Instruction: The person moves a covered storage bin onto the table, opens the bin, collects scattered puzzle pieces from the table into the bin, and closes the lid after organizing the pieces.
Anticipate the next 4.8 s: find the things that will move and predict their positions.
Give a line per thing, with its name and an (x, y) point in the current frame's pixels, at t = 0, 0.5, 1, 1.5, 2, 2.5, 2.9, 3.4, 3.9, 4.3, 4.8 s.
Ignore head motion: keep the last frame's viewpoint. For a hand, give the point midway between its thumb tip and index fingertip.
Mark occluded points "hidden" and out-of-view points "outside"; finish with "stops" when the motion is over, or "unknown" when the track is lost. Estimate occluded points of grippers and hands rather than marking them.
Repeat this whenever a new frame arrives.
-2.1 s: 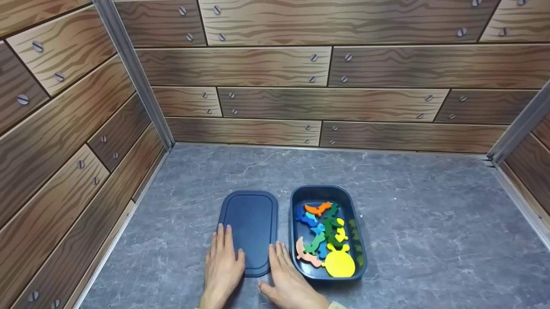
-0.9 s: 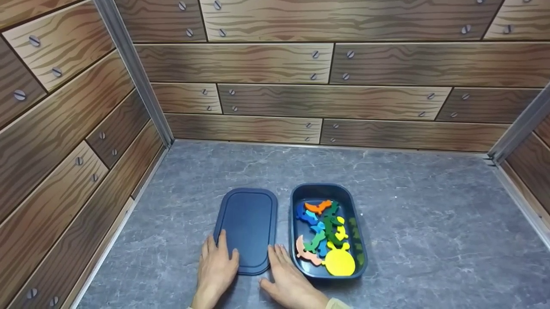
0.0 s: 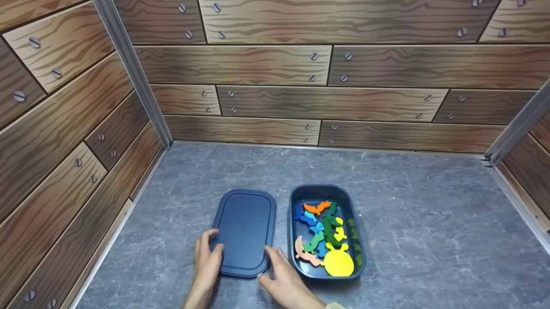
dark blue plastic bin lid: (244, 233) (240, 234) (240, 236) (240, 237) (238, 234) (239, 229) (240, 226) (245, 224) (254, 223) (261, 221) (270, 221)
left hand: (230, 239) (216, 241) (212, 245) (212, 248) (209, 246) (208, 241) (209, 238) (217, 236) (228, 236) (235, 236) (244, 237)
right hand: (268, 261) (271, 257) (274, 254) (274, 253) (272, 248) (269, 247) (270, 246) (276, 244) (288, 242) (297, 239) (310, 238)

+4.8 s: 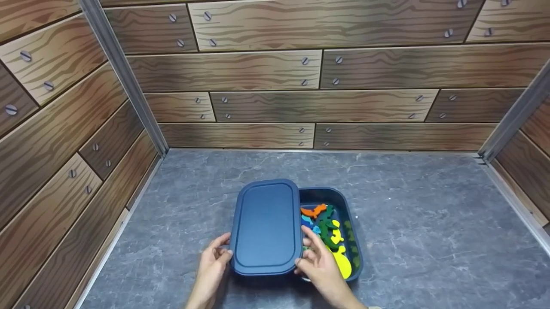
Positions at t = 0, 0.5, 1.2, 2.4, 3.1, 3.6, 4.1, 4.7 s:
dark blue plastic bin lid: (266, 226) (277, 225) (291, 223) (310, 227) (319, 229) (323, 230) (321, 233) (322, 235)
left hand: (241, 243) (250, 244) (265, 243) (284, 248) (293, 247) (298, 249) (296, 253) (298, 255)
right hand: (306, 242) (318, 241) (331, 238) (351, 240) (359, 243) (364, 245) (360, 248) (361, 251)

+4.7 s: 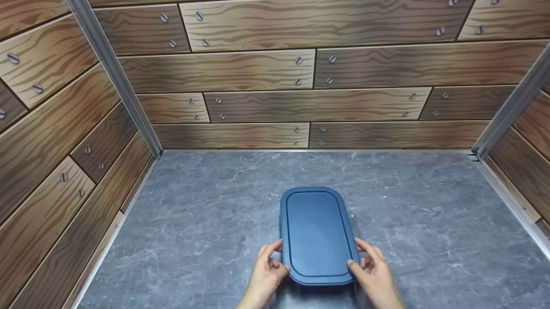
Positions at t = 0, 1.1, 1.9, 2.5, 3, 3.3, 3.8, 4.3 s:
left hand: (293, 255) (300, 260) (295, 251) (294, 248) (296, 248) (295, 250) (295, 248) (296, 242)
right hand: (357, 250) (358, 253) (358, 250) (356, 245) (355, 245) (355, 246) (355, 245) (352, 237)

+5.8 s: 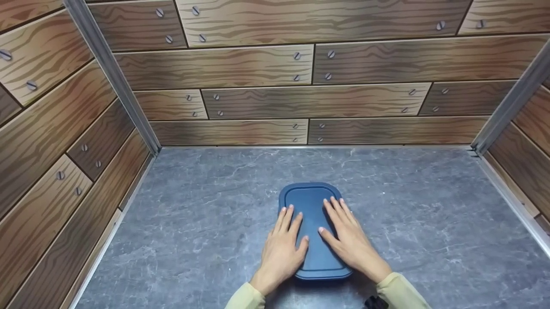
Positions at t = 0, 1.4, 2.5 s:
left hand: (312, 226) (313, 210) unknown
right hand: (329, 216) (323, 204) (335, 204)

